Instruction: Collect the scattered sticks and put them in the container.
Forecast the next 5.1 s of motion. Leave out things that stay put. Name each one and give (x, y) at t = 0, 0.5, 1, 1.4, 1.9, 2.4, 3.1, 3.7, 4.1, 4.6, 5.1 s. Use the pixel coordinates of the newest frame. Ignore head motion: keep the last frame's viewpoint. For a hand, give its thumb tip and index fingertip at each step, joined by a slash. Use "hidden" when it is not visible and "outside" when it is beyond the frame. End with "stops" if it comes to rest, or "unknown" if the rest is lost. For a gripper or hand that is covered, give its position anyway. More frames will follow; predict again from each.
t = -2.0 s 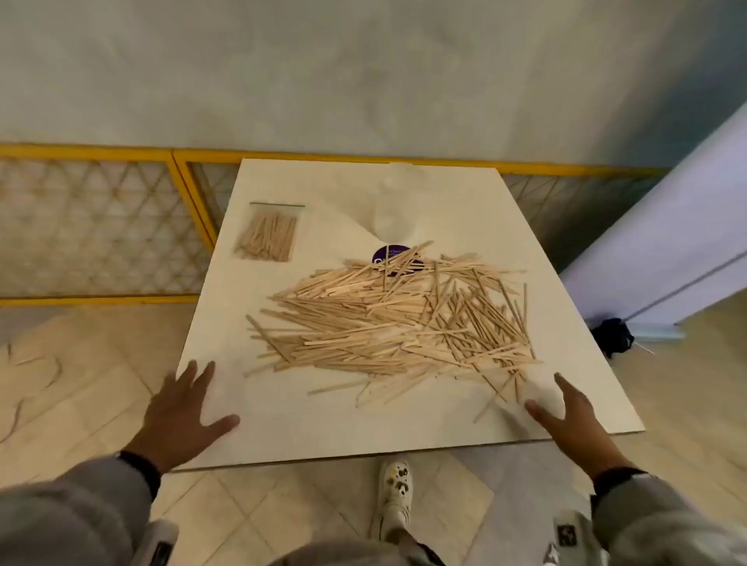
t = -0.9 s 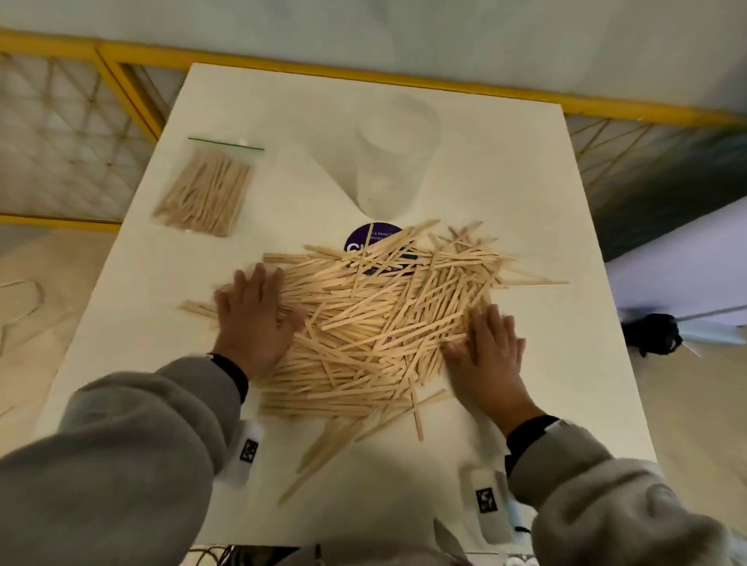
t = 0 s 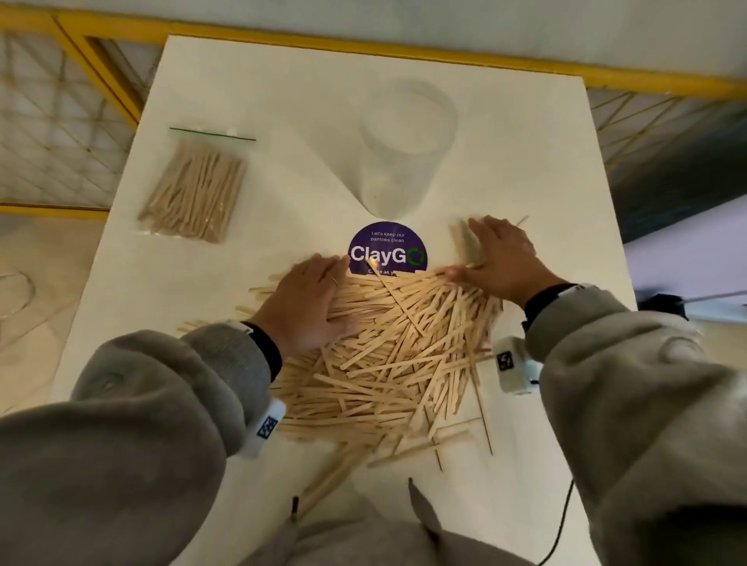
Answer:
pile of wooden sticks: (379, 350) (390, 365) (383, 382) (360, 411) (312, 523) stops
bundle of wooden sticks: hidden hidden hidden (366, 292) (363, 240) (353, 224) (362, 226) (359, 225) (350, 249) (438, 134) (401, 187)
left hand: (360, 323)/(347, 257) (357, 327)/(344, 261) (348, 322)/(342, 285) (323, 314)/(313, 296) (269, 277)/(260, 278) (352, 235)/(354, 231) (380, 212)/(381, 211) (381, 197)/(380, 183) (333, 95)/(351, 88) (329, 213)/(393, 233) (350, 226)/(395, 245)
right hand: (443, 271)/(470, 222) (450, 303)/(496, 232) (430, 320)/(426, 272) (413, 321)/(397, 259) (428, 267)/(428, 273) (351, 258)/(348, 258) (340, 278)/(338, 269) (322, 260)/(339, 279) (313, 271)/(331, 276) (376, 89)/(397, 99) (361, 131)/(383, 142)

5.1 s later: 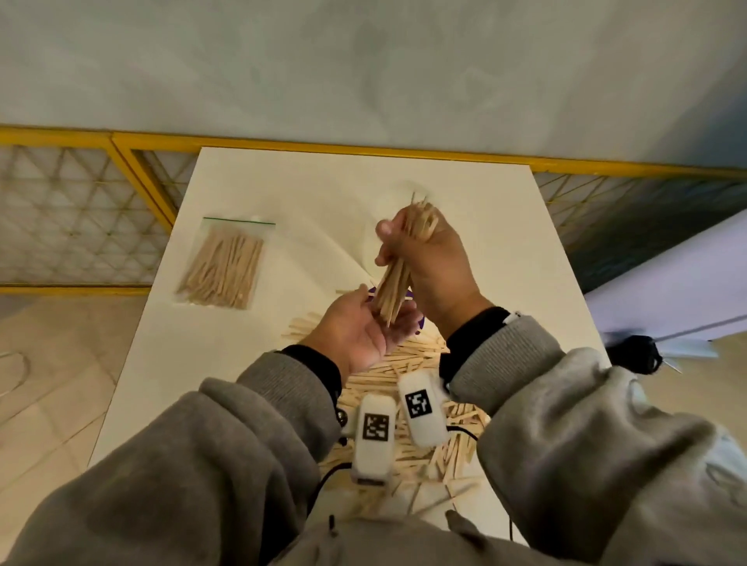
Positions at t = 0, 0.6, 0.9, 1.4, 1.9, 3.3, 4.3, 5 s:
pile of wooden sticks: (397, 391) (397, 391) (394, 391) (402, 406) (391, 421) (367, 451) stops
bundle of wooden sticks: (406, 259) (421, 195) (395, 251) stops
bundle of wooden sticks: hidden hidden hidden hidden hidden (373, 275) (397, 280) (375, 264)
left hand: (365, 289)/(402, 302) (382, 325)/(372, 286) (383, 356)/(378, 316) (401, 336)/(396, 303) (352, 391)/(355, 335) (338, 297)/(342, 302) (381, 342)/(394, 334) (359, 293)/(386, 296)
right hand: (381, 225)/(395, 231) (394, 182)/(405, 185) (440, 184)/(451, 183) (469, 340)/(481, 334) (424, 386)/(431, 329) (359, 290)/(369, 291) (375, 288)/(379, 279) (344, 263)/(357, 254)

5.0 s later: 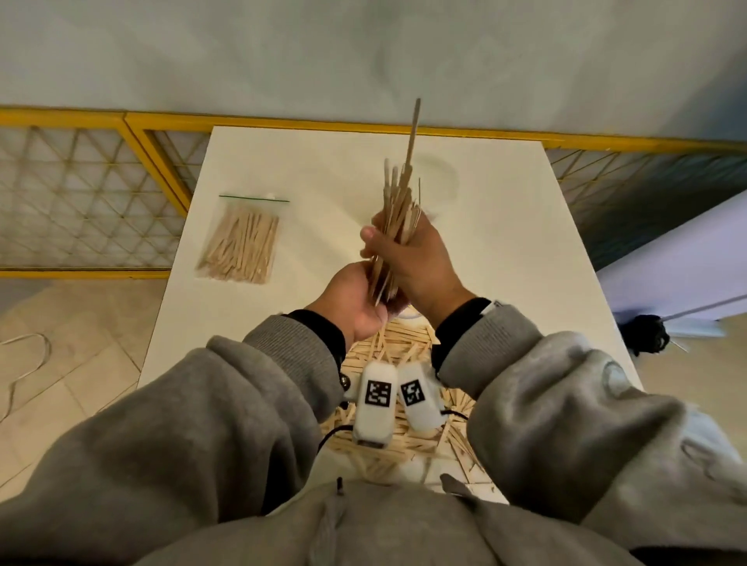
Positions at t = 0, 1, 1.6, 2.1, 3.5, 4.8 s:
pile of wooden sticks: (394, 356) (394, 356) (372, 398) (394, 401) (413, 355) (394, 357)
bundle of wooden sticks: (394, 233) (475, 121) hidden hidden hidden hidden
left hand: (378, 263)/(404, 265) (352, 262)/(370, 276) (306, 358)/(290, 330) (315, 409)/(304, 352) (369, 391)/(361, 309) (327, 330)/(325, 338)
right hand: (366, 231)/(378, 222) (463, 101)/(467, 100) (396, 366)/(398, 313) (360, 436)/(363, 383) (459, 358)/(443, 319) (442, 318)/(438, 319)

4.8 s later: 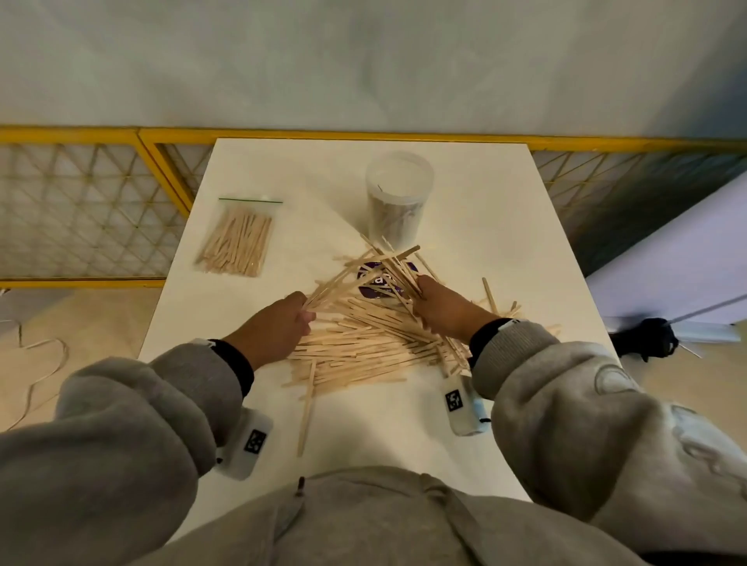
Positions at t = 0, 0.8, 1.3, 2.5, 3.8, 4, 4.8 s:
bundle of wooden sticks: (379, 278) (386, 237) (371, 244) (368, 221) (405, 200) (445, 107) (405, 200)
left hand: (307, 312)/(306, 320) (373, 305)/(378, 300) (400, 280)/(349, 167) (364, 171)/(361, 185) (369, 246)/(386, 258) (351, 241)/(361, 252) (376, 279)/(371, 252)
right hand: (417, 302)/(413, 302) (368, 255)/(366, 265) (366, 278)/(362, 266) (355, 241)/(356, 243) (387, 177)/(386, 181) (436, 81)/(433, 85) (453, 226)/(451, 229)

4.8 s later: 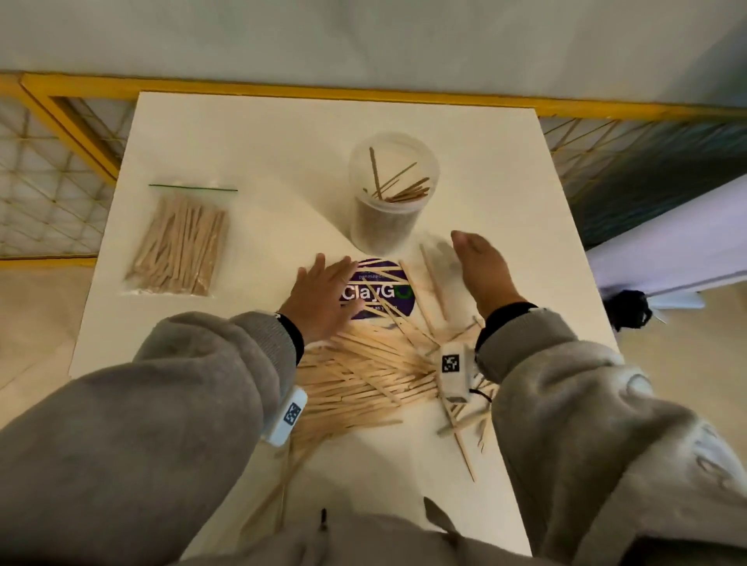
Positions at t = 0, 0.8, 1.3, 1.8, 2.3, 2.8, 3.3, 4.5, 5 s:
pile of wooden sticks: (371, 373) (377, 381) (365, 392) stops
bundle of wooden sticks: hidden hidden hidden hidden (369, 344) (369, 324) (365, 259) (414, 229) (437, 183)
left hand: (361, 298)/(354, 260) (314, 409)/(294, 353) (283, 561)/(255, 424) (343, 407)/(322, 324) (328, 370)/(324, 342) (284, 353)/(274, 352) (244, 322)/(248, 347) (390, 307)/(400, 308) (331, 266)/(379, 286)
right hand: (457, 234)/(452, 233) (459, 370)/(480, 341) (401, 506)/(428, 399) (397, 409)/(401, 321) (419, 360)/(394, 318) (429, 333)/(419, 328) (366, 285)/(384, 296) (360, 260)/(365, 266) (370, 177)/(380, 190)

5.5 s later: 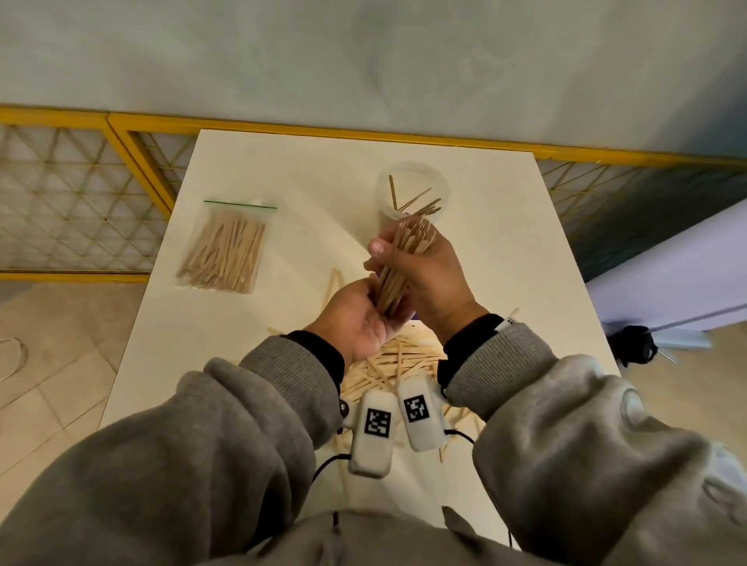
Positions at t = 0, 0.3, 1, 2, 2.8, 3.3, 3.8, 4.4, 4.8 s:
pile of wooden sticks: (391, 364) (391, 364) (391, 364) (386, 397) (376, 384) (373, 392) (398, 393) stops
bundle of wooden sticks: (403, 263) (424, 222) hidden hidden hidden hidden hidden hidden hidden
bundle of wooden sticks: hidden hidden hidden hidden (366, 353) (352, 343) (398, 261) (395, 268) (386, 261)
left hand: (376, 279)/(403, 282) (371, 275)/(394, 294) (373, 293)/(362, 269) (305, 478)/(315, 366) (337, 380)/(333, 333) (308, 354)/(301, 349) (306, 330)/(309, 340) (388, 316)/(395, 304) (375, 264)/(343, 228)
right hand: (371, 246)/(385, 241) (407, 187)/(406, 213) (504, 263)/(518, 269) (446, 505)/(461, 394) (397, 362)/(385, 330) (407, 335)/(395, 331) (410, 287)/(422, 296) (378, 274)/(377, 290) (364, 283)/(368, 284)

